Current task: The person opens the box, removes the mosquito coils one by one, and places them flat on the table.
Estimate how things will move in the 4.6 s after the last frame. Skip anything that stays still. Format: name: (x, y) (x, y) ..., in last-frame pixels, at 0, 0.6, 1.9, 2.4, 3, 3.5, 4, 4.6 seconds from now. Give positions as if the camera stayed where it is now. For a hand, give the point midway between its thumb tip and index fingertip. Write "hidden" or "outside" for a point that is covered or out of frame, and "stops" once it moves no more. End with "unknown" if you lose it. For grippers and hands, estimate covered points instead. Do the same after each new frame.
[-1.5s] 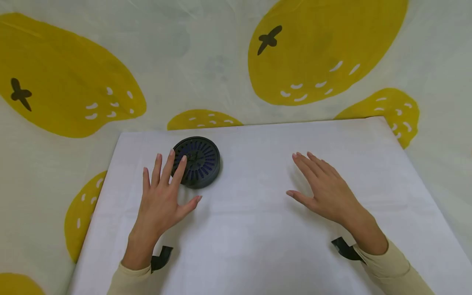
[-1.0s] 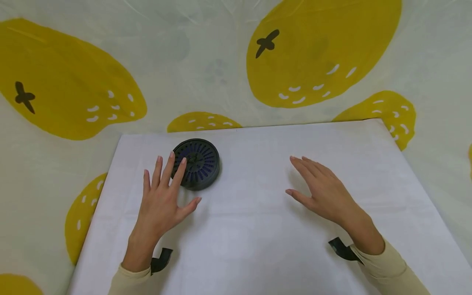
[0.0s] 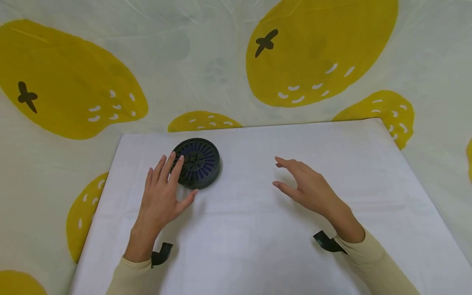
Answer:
left hand: (192, 174) (184, 169) (192, 159) (194, 159) (195, 158) (195, 159) (195, 157) (188, 154)
right hand: (281, 174) (271, 174) (248, 172) (243, 172) (234, 169) (229, 166) (225, 163) (220, 161)

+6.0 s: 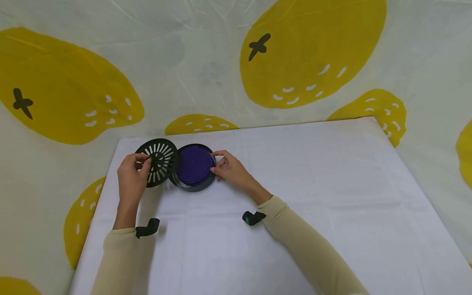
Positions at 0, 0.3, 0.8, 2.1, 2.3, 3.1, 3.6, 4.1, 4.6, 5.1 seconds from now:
black slotted round lid: (156, 162) (147, 163) (142, 165) (145, 169) stops
left hand: (150, 159) (142, 159) (136, 162) (140, 165) (141, 165) (143, 168) (157, 169) (169, 169) stops

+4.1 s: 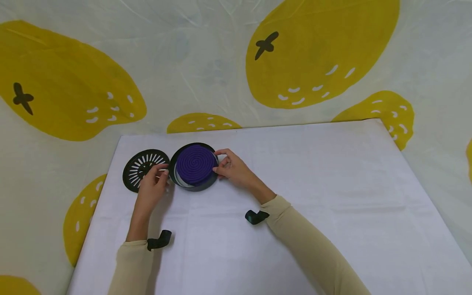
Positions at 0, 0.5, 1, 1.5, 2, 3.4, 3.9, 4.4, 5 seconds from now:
right hand: (218, 162) (218, 162) (218, 162) (218, 159) (214, 155) (206, 156) (206, 154) (205, 156) (205, 161)

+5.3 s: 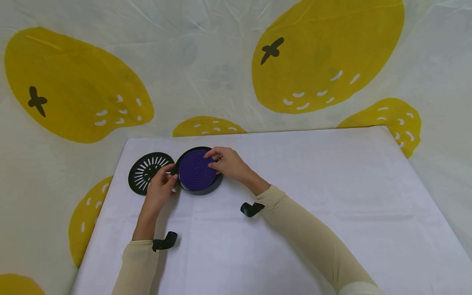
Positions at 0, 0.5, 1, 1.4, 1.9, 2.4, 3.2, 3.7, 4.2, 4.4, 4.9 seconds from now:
purple mosquito coil: (198, 169) (201, 168) (210, 164) (219, 160) (229, 154) (236, 150) (240, 150) stops
right hand: (211, 163) (215, 158) (224, 154) (233, 150) (244, 144) (250, 140) (253, 140) (253, 142) (253, 139) (245, 139) (227, 146)

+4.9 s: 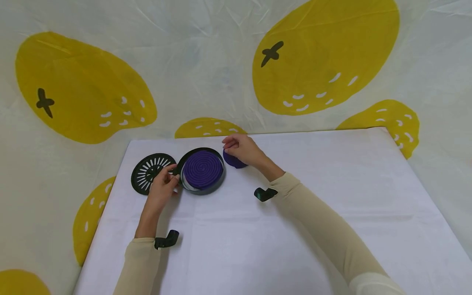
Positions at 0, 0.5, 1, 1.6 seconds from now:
right hand: (228, 147) (220, 152) (217, 155) (216, 157)

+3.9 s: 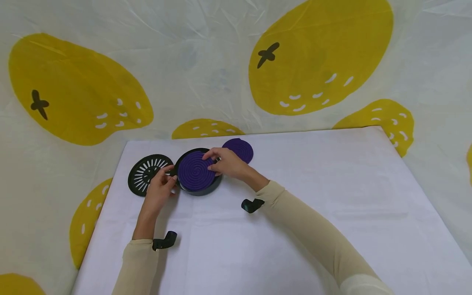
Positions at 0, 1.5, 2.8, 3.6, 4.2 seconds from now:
purple mosquito coil: (196, 170) (217, 162) (245, 163) (259, 159) (265, 155)
right hand: (210, 165) (229, 153) (258, 153) (274, 149) (280, 145)

